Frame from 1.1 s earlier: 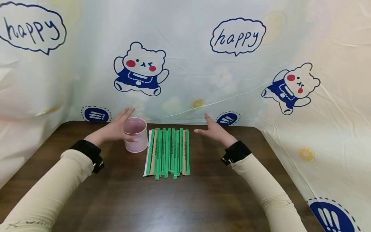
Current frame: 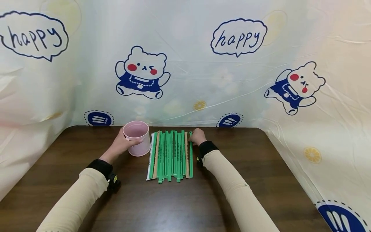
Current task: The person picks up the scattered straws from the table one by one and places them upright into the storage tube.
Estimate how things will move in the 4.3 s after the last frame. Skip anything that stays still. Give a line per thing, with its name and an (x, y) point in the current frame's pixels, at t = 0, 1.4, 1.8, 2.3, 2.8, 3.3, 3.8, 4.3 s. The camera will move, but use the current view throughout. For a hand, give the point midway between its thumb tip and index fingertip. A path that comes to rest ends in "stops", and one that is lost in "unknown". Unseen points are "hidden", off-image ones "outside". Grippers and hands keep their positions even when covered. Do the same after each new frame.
green paper-wrapped straw: (191, 155) (149, 98) (143, 114) (144, 118) (144, 118) (145, 119) (142, 118) (142, 118)
right hand: (185, 139) (147, 81) (136, 103) (138, 110) (140, 111) (140, 113) (158, 108) (181, 130)

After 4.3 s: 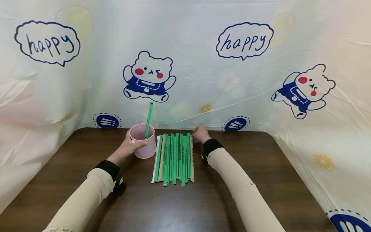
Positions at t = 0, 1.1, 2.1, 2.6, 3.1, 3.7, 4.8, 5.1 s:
brown paper-wrapped straw: (192, 159) (194, 160) (171, 106) (149, 112) (152, 120) stops
right hand: (186, 133) (186, 140) (170, 82) (150, 94) (149, 110) (150, 111) (159, 119) (176, 131)

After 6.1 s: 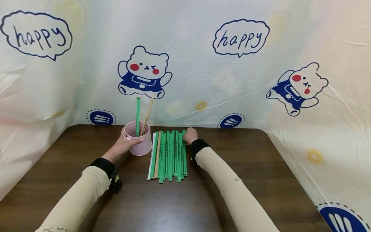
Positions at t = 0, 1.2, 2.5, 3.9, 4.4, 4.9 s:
green paper-wrapped straw: (185, 153) (184, 115) (150, 116) (146, 117) stops
right hand: (179, 139) (179, 98) (147, 110) (170, 125) (177, 135) (177, 136)

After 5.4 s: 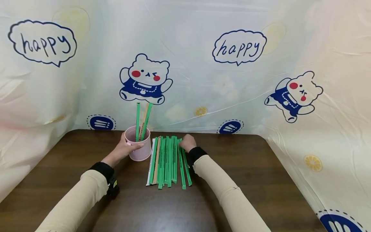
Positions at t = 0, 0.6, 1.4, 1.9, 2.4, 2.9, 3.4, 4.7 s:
green paper-wrapped straw: (186, 163) (188, 158) (166, 107) (155, 105) (147, 116) (148, 123) stops
right hand: (178, 144) (178, 138) (166, 87) (156, 85) (146, 101) (145, 112) (147, 117) (173, 147)

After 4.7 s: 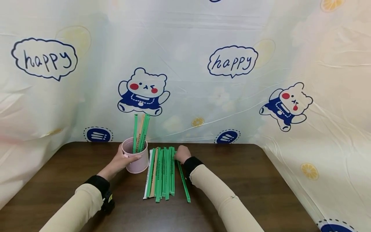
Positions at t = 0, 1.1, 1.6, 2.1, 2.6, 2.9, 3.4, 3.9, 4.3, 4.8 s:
green paper-wrapped straw: (183, 178) (180, 145) (172, 126) (162, 110) (150, 117) (147, 125) (147, 131) stops
right hand: (170, 158) (169, 124) (165, 108) (159, 93) (147, 100) (144, 110) (143, 122) (143, 125) (143, 128) (151, 131)

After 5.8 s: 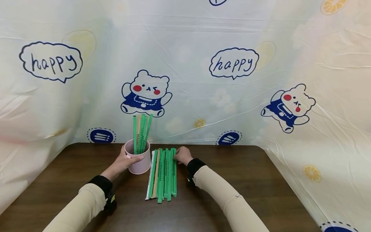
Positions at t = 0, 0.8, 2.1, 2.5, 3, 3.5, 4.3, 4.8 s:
green paper-wrapped straw: (175, 172) (176, 173) (175, 150) (172, 133) (161, 119) (150, 122) (148, 133) (149, 133)
right hand: (169, 157) (169, 159) (162, 132) (163, 116) (157, 104) (147, 109) (143, 131) (146, 134)

